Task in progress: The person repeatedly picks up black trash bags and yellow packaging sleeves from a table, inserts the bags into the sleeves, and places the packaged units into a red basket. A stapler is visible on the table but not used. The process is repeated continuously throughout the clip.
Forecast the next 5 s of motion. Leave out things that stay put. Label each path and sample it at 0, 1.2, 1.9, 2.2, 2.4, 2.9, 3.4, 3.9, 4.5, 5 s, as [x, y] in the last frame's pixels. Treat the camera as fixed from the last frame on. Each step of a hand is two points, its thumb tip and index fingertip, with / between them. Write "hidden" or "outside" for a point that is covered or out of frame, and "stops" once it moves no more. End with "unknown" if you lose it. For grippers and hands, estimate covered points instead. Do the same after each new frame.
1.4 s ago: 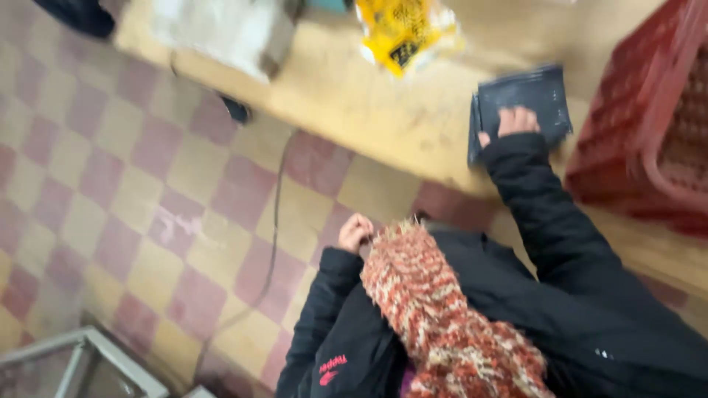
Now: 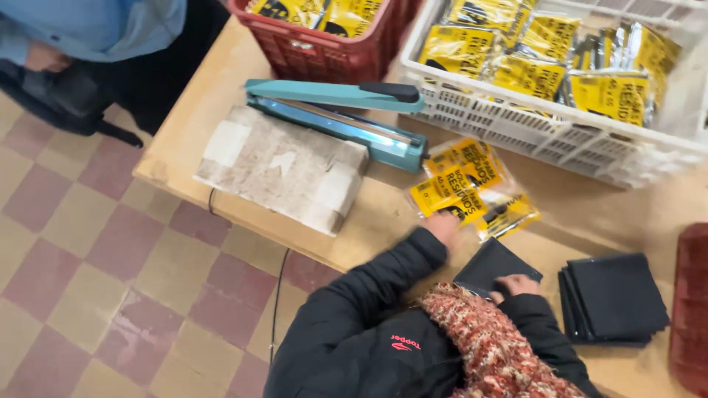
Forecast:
folded black trash bag: [496, 271] [458, 255] [471, 246] [471, 236] [492, 258] [461, 247] [440, 254] [446, 254] [444, 260] [439, 262]
yellow printed packaging sleeve: [447, 197] [420, 183] [443, 199] [410, 193] [416, 197] [427, 190] [430, 191] [440, 199] [427, 211] [427, 214]
left hand: [450, 221]/[447, 217] [429, 204]/[422, 199] [437, 220]/[435, 215] [418, 238]/[414, 227] [427, 229]/[426, 219] [428, 217]/[427, 216] [437, 231]/[437, 217] [447, 224]/[447, 220] [446, 238]/[450, 233] [420, 243]/[423, 236]
right hand: [494, 294]/[499, 274] [476, 256]/[476, 239] [489, 257]/[488, 243] [493, 248]/[495, 237] [509, 261]/[505, 246] [478, 261]/[478, 246] [451, 260]/[453, 241] [445, 266]/[448, 246] [454, 257]/[450, 237] [458, 236]/[463, 236]

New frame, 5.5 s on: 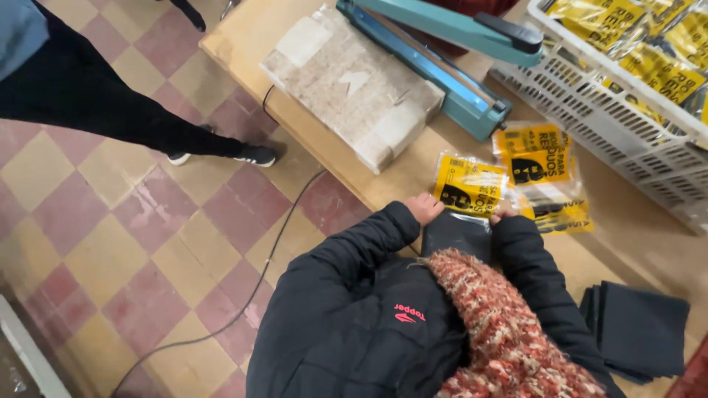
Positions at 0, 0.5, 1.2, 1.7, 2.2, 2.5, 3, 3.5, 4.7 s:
folded black trash bag: [457, 234] [469, 232] [493, 228] [493, 217] hidden hidden hidden hidden hidden
yellow printed packaging sleeve: [470, 186] [473, 194] [504, 204] [519, 210] [440, 147] [438, 137] stops
folded black trash bag: [644, 329] [644, 329] [644, 329] [644, 329] [605, 300] [608, 290] [549, 256] [504, 267] [472, 246]
yellow printed packaging sleeve: hidden hidden hidden hidden [460, 218] [466, 209] [485, 203] [473, 173] [482, 190]
left hand: [435, 209]/[436, 209] [434, 226]/[442, 224] [464, 192]/[461, 181] [494, 212]/[507, 176] [425, 193]/[431, 189] [445, 207]/[448, 191] [467, 186]/[467, 181] [455, 197]/[462, 189] [481, 228]/[486, 215]
right hand: [490, 218]/[491, 218] [492, 235]/[493, 238] [524, 232]/[516, 235] [523, 231]/[522, 236] [548, 293]/[562, 286] [572, 298]/[582, 292] [519, 281]/[518, 266] [516, 279]/[552, 271] [478, 262]/[492, 241]

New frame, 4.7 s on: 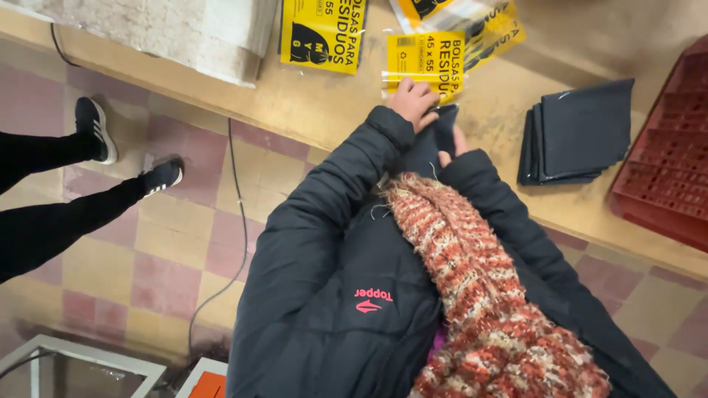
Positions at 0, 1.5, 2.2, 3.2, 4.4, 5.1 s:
folded black trash bag: [431, 138] [412, 140] [410, 88] hidden hidden hidden
yellow printed packaging sleeve: [425, 66] [418, 83] [411, 74] [366, 12] [490, 62] hidden
left hand: [435, 114]/[437, 95] [378, 117]/[374, 120] [354, 65]/[354, 76] [341, 60]/[337, 57] [445, 43]/[460, 24] [391, 61]/[391, 53]
right hand: [443, 150]/[453, 120] [449, 119]/[447, 124] [455, 74]/[456, 81] [385, 39]/[391, 53] [526, 53]/outside [571, 81]/[579, 79]

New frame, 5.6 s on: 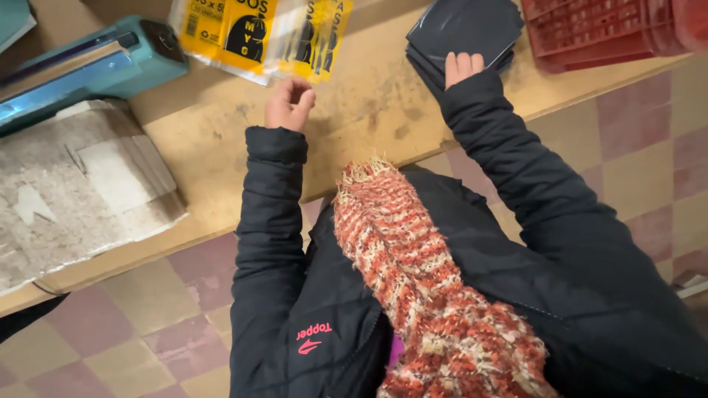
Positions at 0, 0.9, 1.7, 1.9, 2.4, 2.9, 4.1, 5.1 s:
folded black trash bag: [465, 31] [355, 104] [369, 92] [355, 85] [325, 116] [322, 125] [317, 135] [329, 131]
yellow printed packaging sleeve: [227, 31] [209, 26] [246, 70] [250, 68] [262, 70] [255, 78] [276, 93] [289, 100]
left hand: [311, 93]/[308, 91] [260, 49]/[246, 45] [287, 92]/[284, 94] [292, 96]/[286, 95] [300, 91]/[293, 81] [301, 87]/[303, 79] [271, 141]/[251, 138] [287, 147]/[283, 151]
right hand: [451, 76]/[452, 55] [367, 101]/[378, 74] [386, 86]/[377, 67] [375, 85]/[375, 63] [336, 110]/[323, 83] [330, 118]/[312, 84] [333, 102]/[333, 88] [344, 98]/[343, 96]

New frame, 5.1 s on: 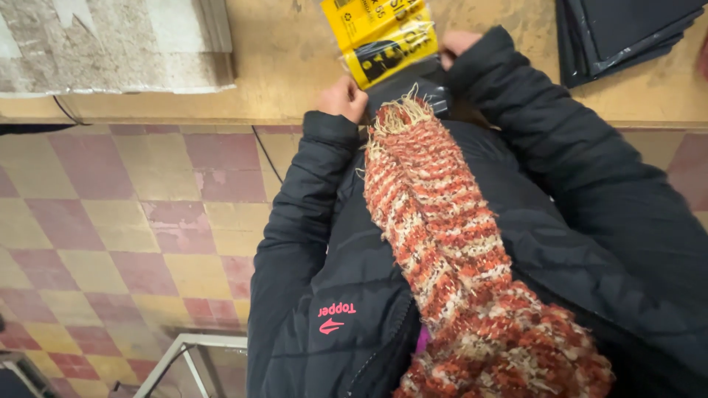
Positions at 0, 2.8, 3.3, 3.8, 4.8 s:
yellow printed packaging sleeve: [382, 39] [299, 1] stops
folded black trash bag: [628, 20] hidden [489, 73] [448, 72] [436, 65]
yellow printed packaging sleeve: hidden [426, 5] outside [440, 4] [406, 4]
left hand: [361, 91]/[355, 94] [425, 36]/[420, 23] [426, 22]/[423, 10] [442, 38]/[443, 16] [376, 63]/[370, 56]

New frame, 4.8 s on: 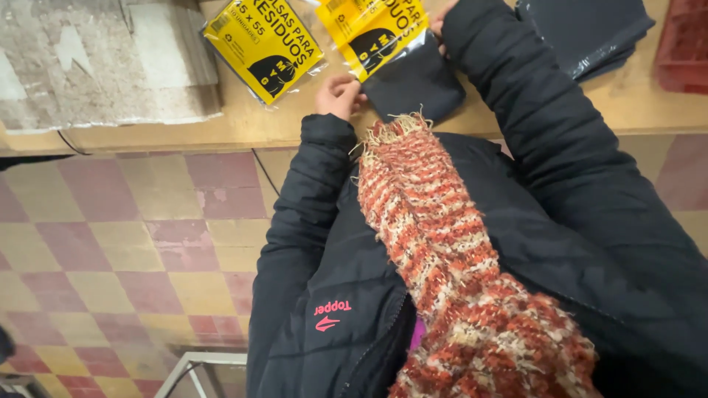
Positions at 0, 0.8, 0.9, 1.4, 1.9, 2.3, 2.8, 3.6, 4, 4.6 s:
folded black trash bag: [412, 80] [420, 85] [420, 84] [438, 54] hidden hidden hidden hidden hidden hidden
yellow printed packaging sleeve: [374, 28] [411, 33] [412, 35] [419, 36] [363, 22] [264, 11] [275, 23] stops
folded black trash bag: [586, 28] [586, 28] [586, 28] [586, 28] [586, 28] [579, 28] [565, 32] [425, 67] [443, 80] [440, 76]
yellow printed packaging sleeve: hidden hidden hidden hidden hidden outside outside outside [387, 8] [387, 12]
left hand: [356, 82]/[350, 76] [371, 75]/[371, 80] [373, 78]/[374, 84] [371, 63]/[372, 72] [333, 50]/[312, 11] [282, 44]/[278, 38] [375, 5]/outside [381, 28]/[380, 25] [390, 43]/[389, 39] [413, 51]/[405, 25]
right hand: [436, 24]/[434, 32] [456, 44]/[456, 44] [458, 51]/[459, 50] [475, 45]/[479, 52] [391, 24]/[385, 26] [525, 49]/[539, 28] [544, 45]/[546, 31] [452, 64]/[473, 32] [473, 92]/[481, 71] [468, 83]/[463, 60]

